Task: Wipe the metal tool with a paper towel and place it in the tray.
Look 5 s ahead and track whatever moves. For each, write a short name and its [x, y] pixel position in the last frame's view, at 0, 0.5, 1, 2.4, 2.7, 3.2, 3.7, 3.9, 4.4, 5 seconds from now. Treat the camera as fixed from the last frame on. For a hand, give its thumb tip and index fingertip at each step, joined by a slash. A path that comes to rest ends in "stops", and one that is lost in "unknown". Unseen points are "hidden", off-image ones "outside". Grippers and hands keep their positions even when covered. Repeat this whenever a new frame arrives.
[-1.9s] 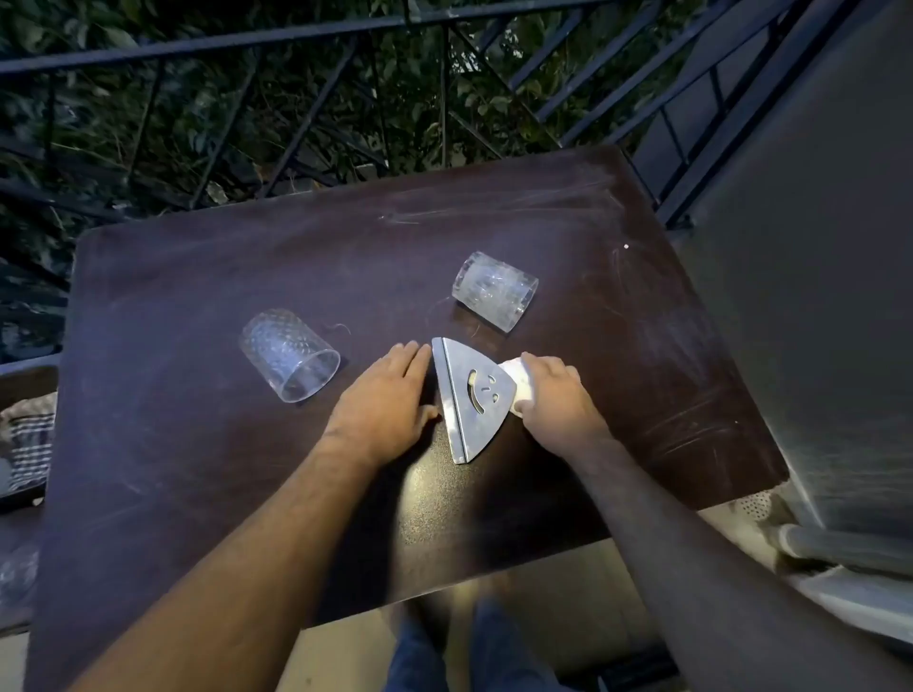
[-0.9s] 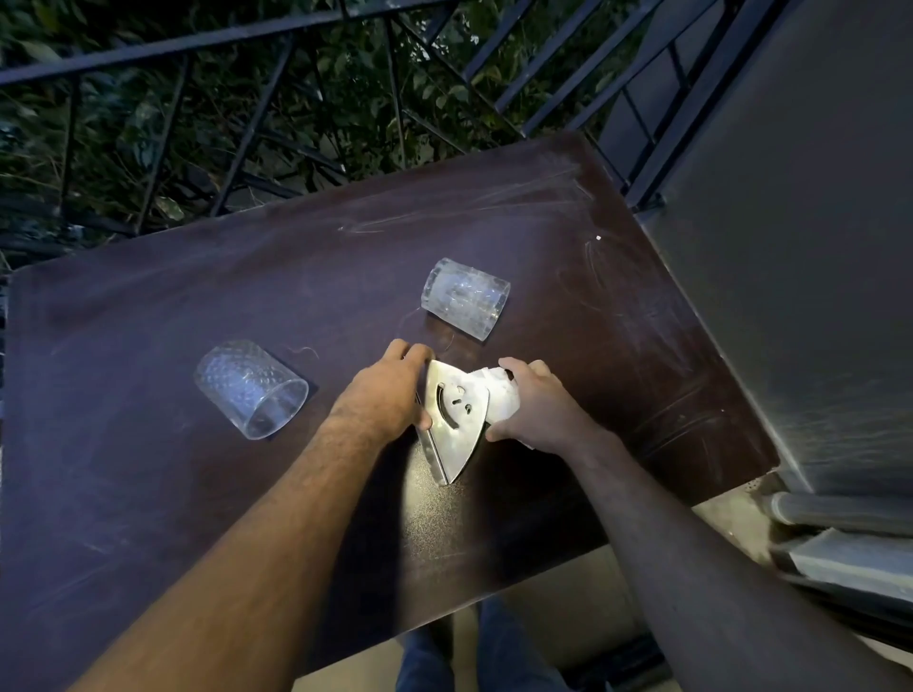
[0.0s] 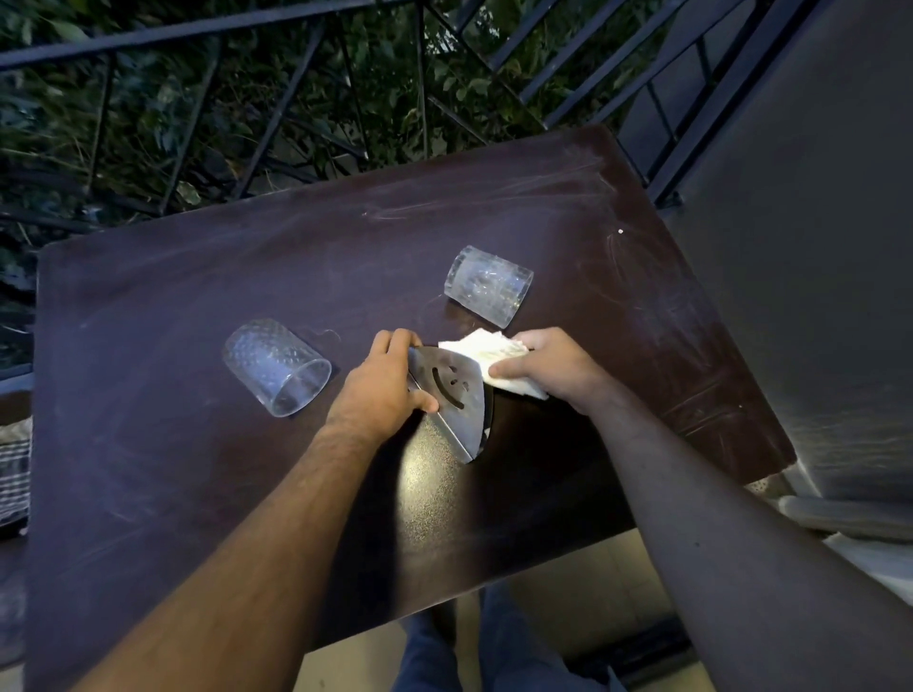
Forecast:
metal smiley-face napkin holder: [452, 397] [443, 393] [433, 412] [436, 415] [439, 414] [437, 414] [437, 413] [431, 418] [321, 468] outside
white paper napkin: [492, 358] [451, 349] [438, 380] [439, 397] [443, 394] [439, 396] [437, 397] [431, 403] [320, 452] outside
left hand: [437, 405]/[420, 351] [423, 392]/[382, 378] [424, 415]/[379, 410] [388, 417]/[399, 402] [387, 420]/[400, 402] [386, 418]/[372, 394] [394, 420]/[403, 391] [383, 427]/[397, 398] [262, 491]/[267, 454] outside
right hand: [488, 377]/[495, 369] [477, 372]/[466, 370] [480, 396]/[455, 387] [497, 419]/[466, 407] [509, 430]/[487, 411] [488, 428]/[484, 366] [465, 424]/[456, 394] [460, 431]/[451, 396] [349, 479]/[336, 447] outside

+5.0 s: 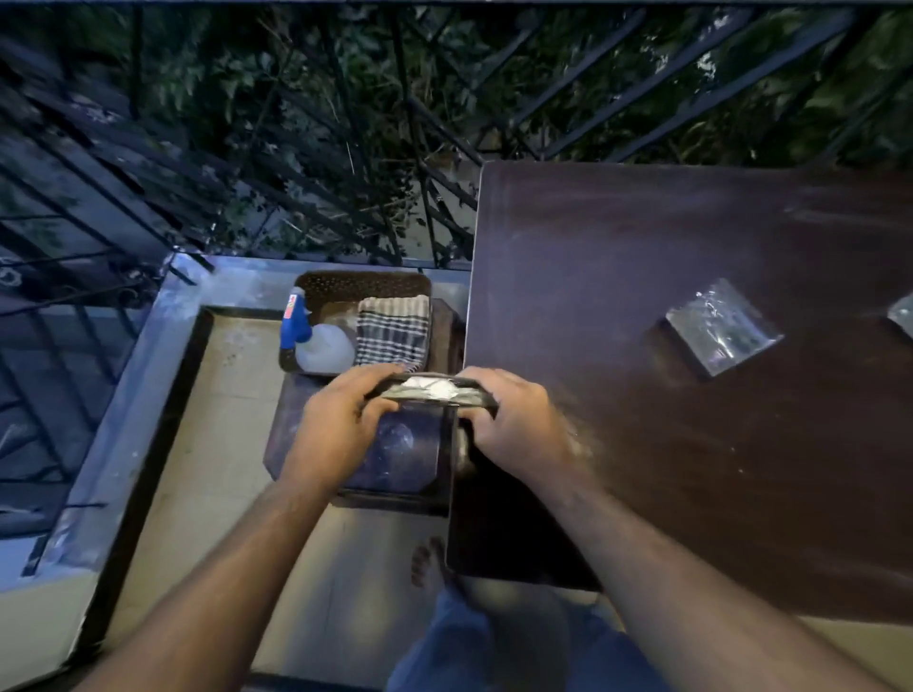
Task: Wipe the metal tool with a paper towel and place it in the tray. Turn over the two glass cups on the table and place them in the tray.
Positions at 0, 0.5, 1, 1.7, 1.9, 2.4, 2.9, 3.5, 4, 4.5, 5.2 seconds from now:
metal smiley-face napkin holder: [432, 394] [348, 410] [352, 401] stops
white paper napkin: [431, 387] [348, 406] [352, 398] stops
dimpled clear glass: [722, 327] [722, 327] [722, 327] [722, 327] [722, 327] [722, 327] [722, 327] [719, 328] [721, 318] [760, 313] [770, 314]
patterned clear glass tumbler: [903, 314] [903, 314] [903, 314] [903, 314] [903, 314] [903, 314] [903, 314] [903, 314] [903, 314] [903, 314] outside
left hand: [385, 406]/[398, 372] [305, 418]/[322, 391] [316, 405]/[324, 390] [306, 414]/[304, 387] [299, 418]/[302, 387] [443, 379]/[436, 335] [668, 332]/[647, 288] [758, 291]/[673, 293] [768, 291]/[671, 283] [802, 343]/[758, 275] [811, 354]/[770, 280]
right hand: [472, 414]/[457, 380] [381, 418]/[371, 389] [373, 404]/[374, 386] [389, 408]/[391, 382] [403, 398]/[398, 378] [525, 330]/[515, 301] [776, 308]/[755, 280] [910, 308]/[897, 282] [887, 318]/[873, 291] outside/[907, 270] outside

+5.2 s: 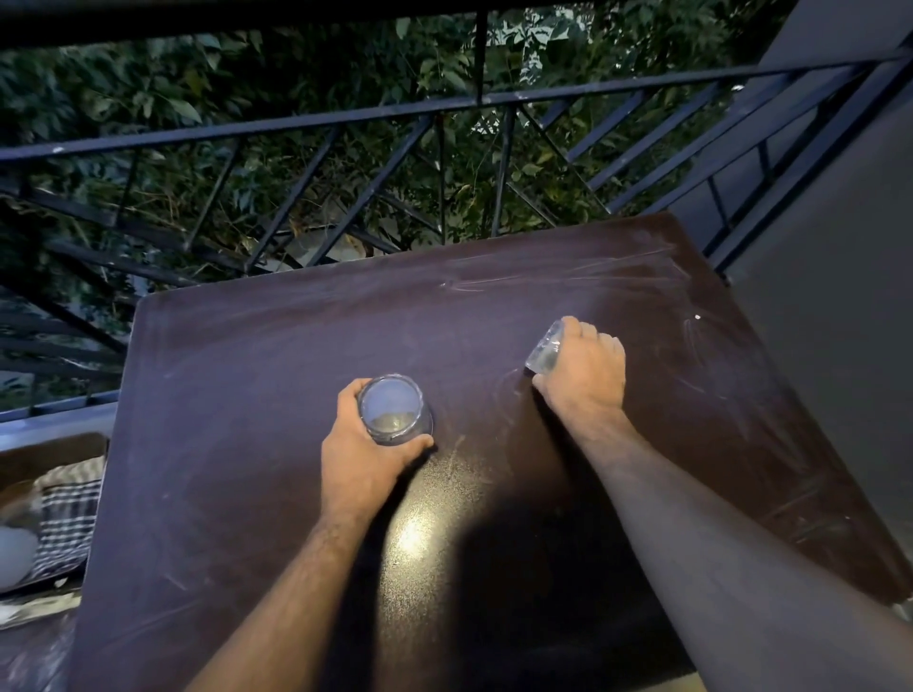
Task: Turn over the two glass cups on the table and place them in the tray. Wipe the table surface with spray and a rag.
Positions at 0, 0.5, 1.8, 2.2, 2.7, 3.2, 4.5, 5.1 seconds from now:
dimpled clear glass: [395, 411] [392, 411] [141, 438] outside outside outside outside outside
patterned clear glass tumbler: [564, 352] [516, 375] [335, 387] [92, 445] outside [88, 633] [26, 664] [32, 658]
left hand: [434, 444]/[375, 383] [434, 442]/[371, 384] [174, 468]/[113, 408] outside outside outside outside outside
right hand: [542, 373]/[566, 330] [478, 397]/[532, 350] [273, 418]/[326, 353] outside/[46, 416] outside outside/[44, 610] outside/[17, 603] [6, 571]/[35, 490]

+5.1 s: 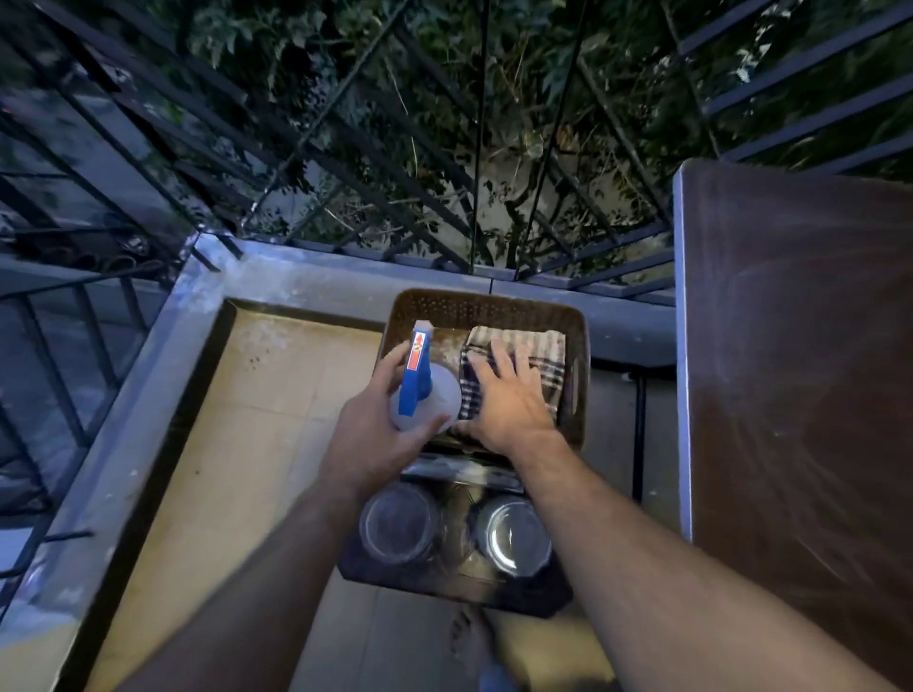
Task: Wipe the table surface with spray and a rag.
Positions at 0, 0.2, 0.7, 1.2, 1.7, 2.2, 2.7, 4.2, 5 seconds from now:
spray bottle with blue nozzle: [422, 388] [427, 387] [426, 384] [518, 388] outside outside outside outside outside
black and white checkered rag: [515, 374] [514, 378] [514, 360] [708, 412] outside outside outside outside outside
left hand: [449, 419]/[414, 339] [464, 391]/[437, 345] [451, 377]/[439, 339] [559, 356]/[581, 333] outside outside outside outside outside
right hand: [450, 421]/[473, 345] [460, 424]/[476, 349] [513, 382]/[510, 336] [730, 403]/[674, 351] outside outside outside outside outside

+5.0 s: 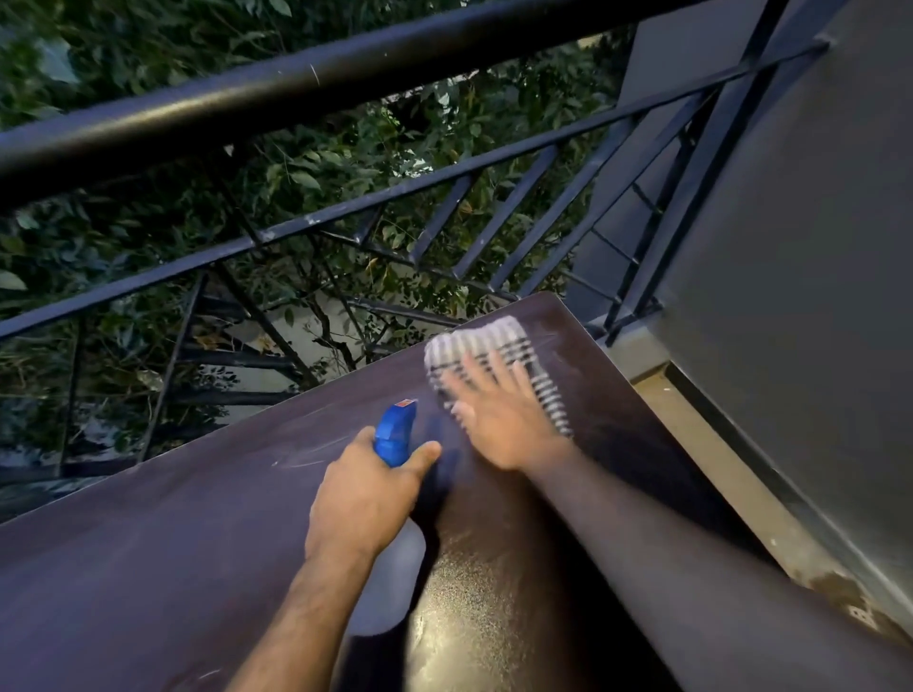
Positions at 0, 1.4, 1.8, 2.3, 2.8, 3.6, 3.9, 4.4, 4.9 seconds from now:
spray bottle with blue nozzle: [388, 521] [344, 567] [256, 614] [152, 680] outside outside outside outside outside
black and white checkered rag: [494, 380] [520, 376] [365, 536] [412, 407] [278, 532] [167, 618] [196, 492] [118, 594] outside
left hand: [433, 438]/[401, 461] [388, 480]/[361, 509] [292, 513]/[281, 554] [193, 571]/[188, 607] [143, 596]/[139, 629] outside outside outside outside
right hand: [463, 400]/[452, 364] [490, 365]/[501, 321] [340, 564]/[320, 493] [378, 402]/[390, 356] [265, 547]/[241, 497] [142, 644]/[112, 588] [157, 498]/[166, 442] [82, 599]/[92, 538] outside

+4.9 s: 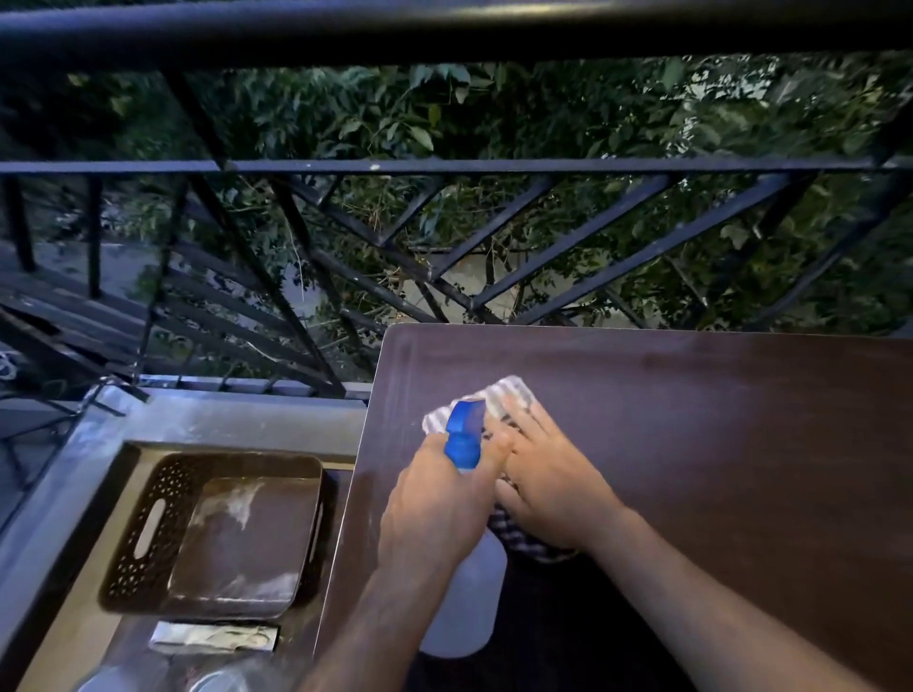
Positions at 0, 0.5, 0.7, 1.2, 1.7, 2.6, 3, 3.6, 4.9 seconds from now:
spray bottle with blue nozzle: [464, 531] [410, 572] [361, 595] [348, 621] [353, 625] outside outside outside outside
black and white checkered rag: [499, 464] [532, 404] [454, 492] [411, 395] [424, 404] outside [440, 550] outside outside
left hand: [500, 432]/[472, 469] [442, 466]/[422, 510] [384, 496]/[376, 542] [374, 506]/[364, 543] [389, 516]/[356, 541] outside outside outside outside
right hand: [487, 473]/[464, 424] [510, 397]/[514, 350] [441, 511]/[415, 451] [390, 396]/[384, 353] [407, 406]/[393, 366] outside [412, 564]/[396, 502] outside outside

